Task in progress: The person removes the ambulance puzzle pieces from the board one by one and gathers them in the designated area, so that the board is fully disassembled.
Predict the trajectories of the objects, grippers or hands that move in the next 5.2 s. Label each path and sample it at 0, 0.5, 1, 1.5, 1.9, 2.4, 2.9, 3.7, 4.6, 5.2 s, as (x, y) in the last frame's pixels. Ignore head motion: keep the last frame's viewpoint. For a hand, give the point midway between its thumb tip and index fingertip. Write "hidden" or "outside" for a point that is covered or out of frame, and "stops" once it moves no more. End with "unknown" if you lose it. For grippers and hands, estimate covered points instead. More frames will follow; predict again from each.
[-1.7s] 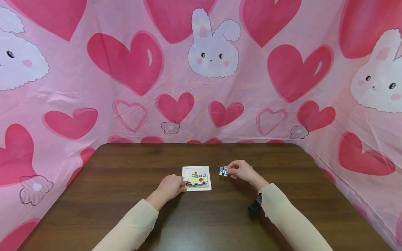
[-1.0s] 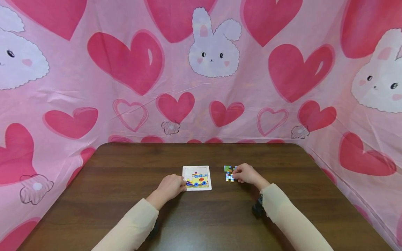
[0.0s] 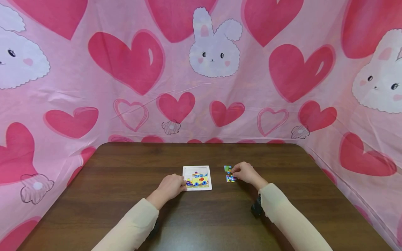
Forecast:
yellow puzzle piece with blue window and red siren: (197, 176) (197, 176) (197, 176) (197, 176) (197, 176) (197, 177) (197, 177) (197, 174) (207, 171) (220, 167)
right hand: (233, 176) (232, 172) (218, 164) (202, 171) (197, 177) (195, 179) (195, 180) (199, 172) (209, 168) (223, 164)

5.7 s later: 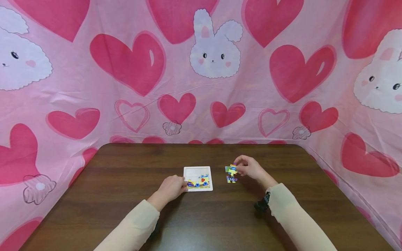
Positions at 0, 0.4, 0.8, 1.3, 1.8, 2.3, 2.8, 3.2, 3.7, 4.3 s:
yellow puzzle piece with blue window and red siren: (232, 171) (238, 174) (243, 179) stops
right hand: (236, 167) (242, 171) (245, 175) (245, 176) (244, 177) (244, 176) (231, 167) (218, 168) (206, 177) (203, 181)

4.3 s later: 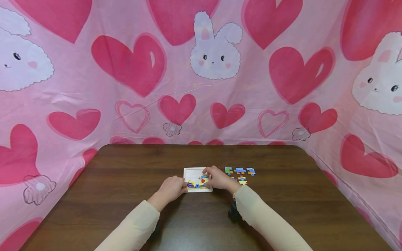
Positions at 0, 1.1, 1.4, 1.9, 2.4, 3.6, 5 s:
puzzle piece with red cross and blue windows: (203, 179) (203, 179) (204, 178) (204, 178) (206, 177) (238, 169) (254, 181)
right hand: (203, 182) (203, 182) (203, 181) (205, 178) (208, 176) (241, 169) (259, 181)

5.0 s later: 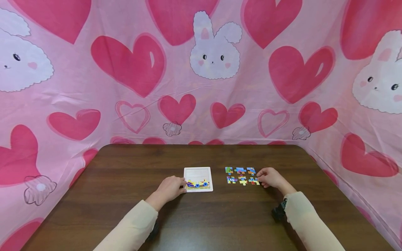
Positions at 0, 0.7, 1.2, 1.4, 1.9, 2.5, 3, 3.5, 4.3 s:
right hand: (259, 181) (259, 179) (246, 166) (238, 164) (217, 167) (198, 179) (192, 185) stops

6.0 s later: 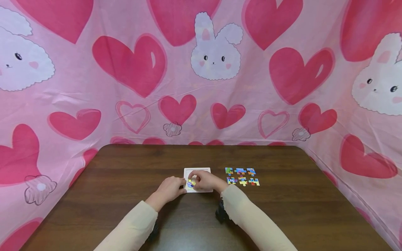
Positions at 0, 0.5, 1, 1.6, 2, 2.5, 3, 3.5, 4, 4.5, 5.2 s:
yellow corner puzzle piece with blue bumper: (191, 183) (192, 183) (192, 182) (201, 180) (216, 180) (230, 186) (235, 192) stops
right hand: (191, 186) (192, 182) (194, 181) (203, 178) (218, 177) (232, 183) (235, 188) (233, 190) (233, 190) (230, 183) (213, 178)

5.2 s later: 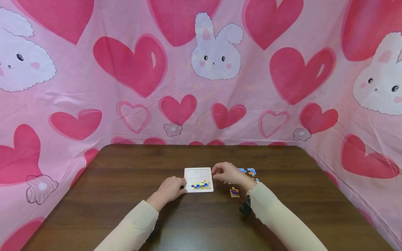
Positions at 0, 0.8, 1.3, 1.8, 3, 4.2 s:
yellow edge puzzle piece with blue wheel: (198, 186) (198, 186) (198, 186) (198, 186) (198, 185) (206, 175)
right hand: (213, 178) (201, 186) (201, 188) (201, 188) (201, 185) (211, 176)

